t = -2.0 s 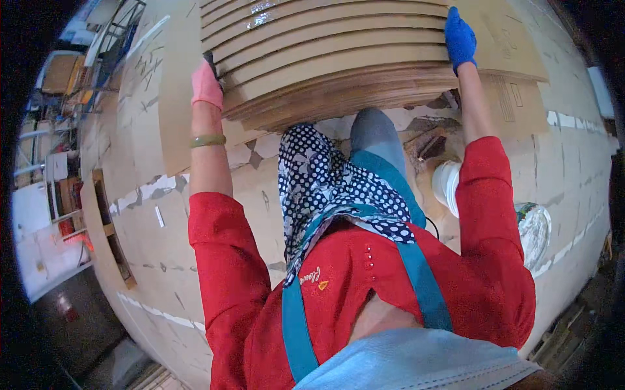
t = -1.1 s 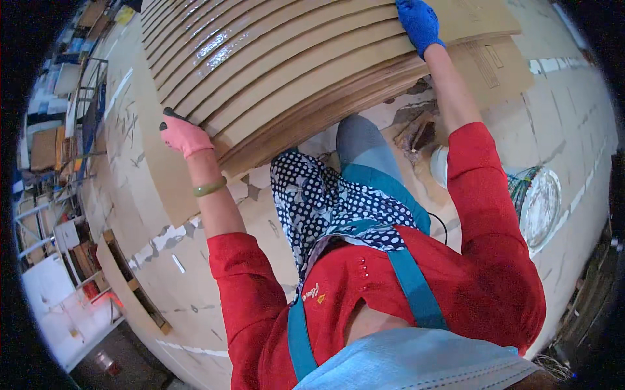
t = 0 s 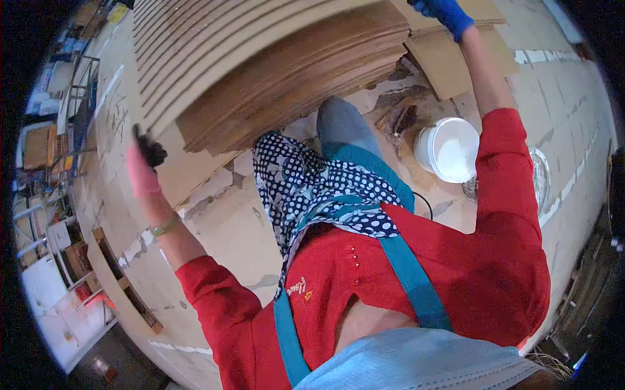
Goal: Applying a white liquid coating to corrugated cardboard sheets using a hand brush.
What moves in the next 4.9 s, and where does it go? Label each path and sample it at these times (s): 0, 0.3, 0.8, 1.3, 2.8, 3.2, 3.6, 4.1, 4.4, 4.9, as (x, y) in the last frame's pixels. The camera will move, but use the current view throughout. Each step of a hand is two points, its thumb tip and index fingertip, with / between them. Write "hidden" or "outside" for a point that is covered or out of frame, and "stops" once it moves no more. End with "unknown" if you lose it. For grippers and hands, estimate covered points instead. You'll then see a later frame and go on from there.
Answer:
fanned stack of cardboard sheets: (225, 29) (249, 29) (249, 35) (263, 37) (242, 38) (253, 39) (252, 41) (262, 47) (272, 52) (260, 41)
left hand: (158, 129)/(164, 122) (159, 140)/(155, 138) (157, 127)/(156, 132) (175, 134)/(173, 138) (176, 138)/(166, 137) (158, 138)/(163, 131) (164, 129)/(165, 135) (169, 105)/(179, 117) (182, 101)/(179, 116) (176, 127)/(184, 133)
right hand: outside outside (394, 1)/outside (396, 11)/(405, 8) (418, 12)/outside (408, 10)/outside (400, 6)/(402, 2) outside (399, 1)/outside (407, 1)/(414, 5)

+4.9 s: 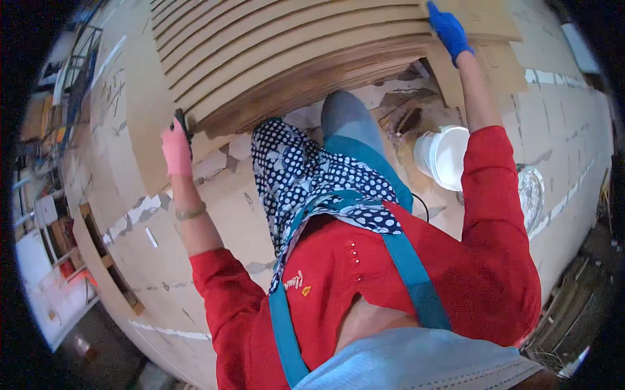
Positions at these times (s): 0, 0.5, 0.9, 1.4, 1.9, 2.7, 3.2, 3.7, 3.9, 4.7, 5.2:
fanned stack of cardboard sheets: (273, 24) (247, 11) (264, 18) (272, 23) (286, 29) (265, 16) (279, 27) (259, 17) (236, 13) (268, 34) (283, 34)
left hand: (175, 107)/(182, 114) (161, 118)/(161, 106) (166, 112)/(163, 117) (173, 103)/(172, 110) (160, 96)/(158, 101) (174, 92)/(178, 94) (159, 109)/(169, 109) (166, 115)/(170, 122) (155, 110)/(166, 104) (169, 110)/(171, 115) (168, 98)/(166, 104)
right hand: (430, 5)/(436, 9) outside (421, 8)/(422, 4) (422, 10)/(422, 8) (427, 5)/(427, 0) outside outside outside/(435, 15) outside/(436, 10) (412, 7)/(412, 5) (433, 8)/(432, 8)

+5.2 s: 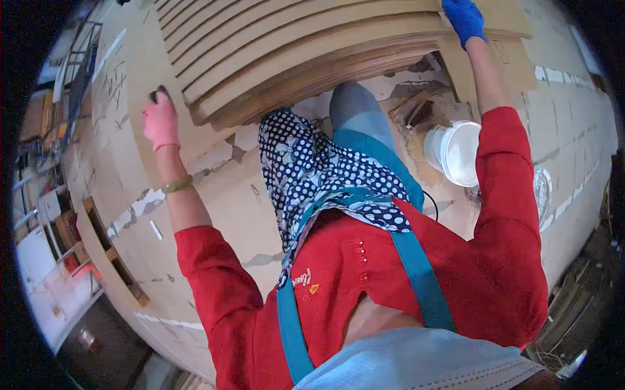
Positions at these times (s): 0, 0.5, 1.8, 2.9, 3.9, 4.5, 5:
fanned stack of cardboard sheets: (288, 24) (270, 9) outside stops
wide wooden-handled brush: (419, 112) (419, 112) (419, 112) (475, 143) (482, 162) (487, 159) (472, 157)
left hand: (169, 92)/(167, 99) (180, 77)/(178, 88) (154, 49)/(161, 58) (163, 46)/(159, 67) (164, 45)/(154, 66) (165, 44)/(159, 65) (162, 49)/(160, 65)
right hand: outside/(442, 0) outside (406, 120)/(400, 117) (486, 151)/(481, 145) (489, 170)/(484, 166) (491, 167)/(490, 160) (459, 167)/(460, 157)

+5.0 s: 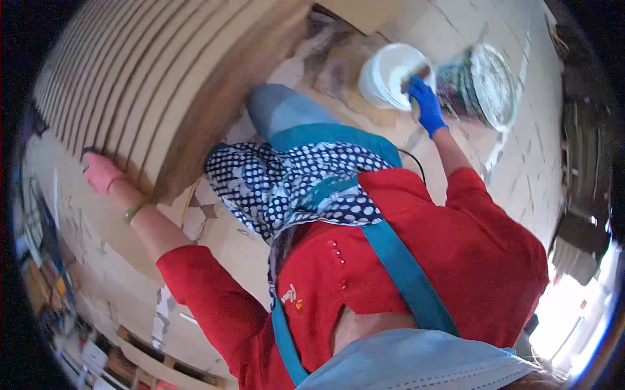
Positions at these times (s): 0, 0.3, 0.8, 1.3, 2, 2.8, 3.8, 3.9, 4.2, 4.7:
wide wooden-handled brush: (417, 80) (427, 80) (426, 50) (138, 20) (157, 49) (76, 48) (80, 72) (74, 70) (104, 70) (83, 81)
left hand: (86, 158)/(94, 172) (67, 162)/(76, 161) (69, 145)/(80, 147) (67, 143)/(78, 142) stops
right hand: (411, 96)/(406, 87) (422, 92)/(418, 79) (424, 70)/(422, 54) (160, 9)/(147, 6) (129, 39)/(144, 37) unknown

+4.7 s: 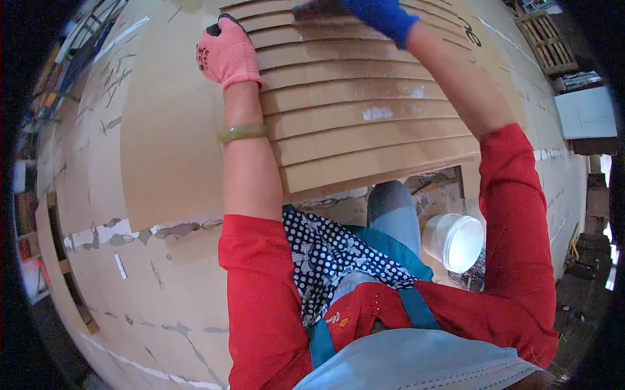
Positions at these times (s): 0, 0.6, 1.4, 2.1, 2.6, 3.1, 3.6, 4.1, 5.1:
wide wooden-handled brush: (324, 9) (322, 9) (398, 72) (403, 79) (417, 9) (446, 73) (433, 2) (442, 73) (394, 40)
left hand: (224, 19)/(227, 35) (223, 19)/(228, 34) (216, 26)/(217, 40) (213, 26)/(215, 39) (223, 21)/(223, 35) (218, 22)/(216, 38) (212, 27)/(213, 41) (215, 24)/(215, 39) (209, 29)/(208, 42)
right hand: outside outside (386, 27)/(390, 31) (391, 35)/(392, 40) outside (467, 62)/(453, 60) outside (453, 50)/(442, 51) (384, 6)/(383, 7)

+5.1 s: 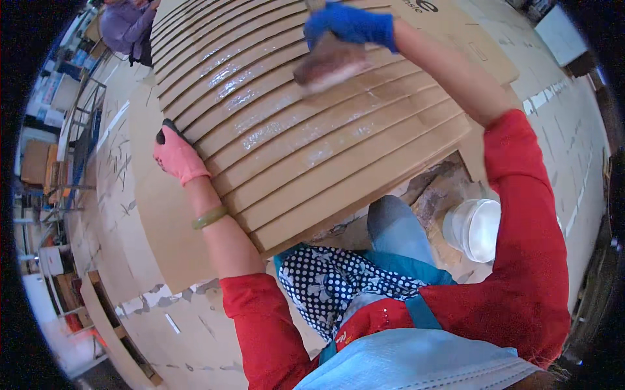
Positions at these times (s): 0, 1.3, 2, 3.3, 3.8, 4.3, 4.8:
wide wooden-handled brush: (329, 57) (301, 175) (330, 115) outside (355, 9) (382, 44) (390, 152)
left hand: (166, 122)/(173, 129) (169, 116)/(178, 124) (169, 116)/(178, 123) (169, 116)/(171, 122) (171, 110)/(176, 116) (170, 115)/(172, 123) (165, 119)/(171, 129)
right hand: (303, 27)/(303, 29) (291, 163)/(295, 156) (317, 96)/(321, 96) outside outside (418, 41)/(410, 49) (402, 148)/(397, 140)

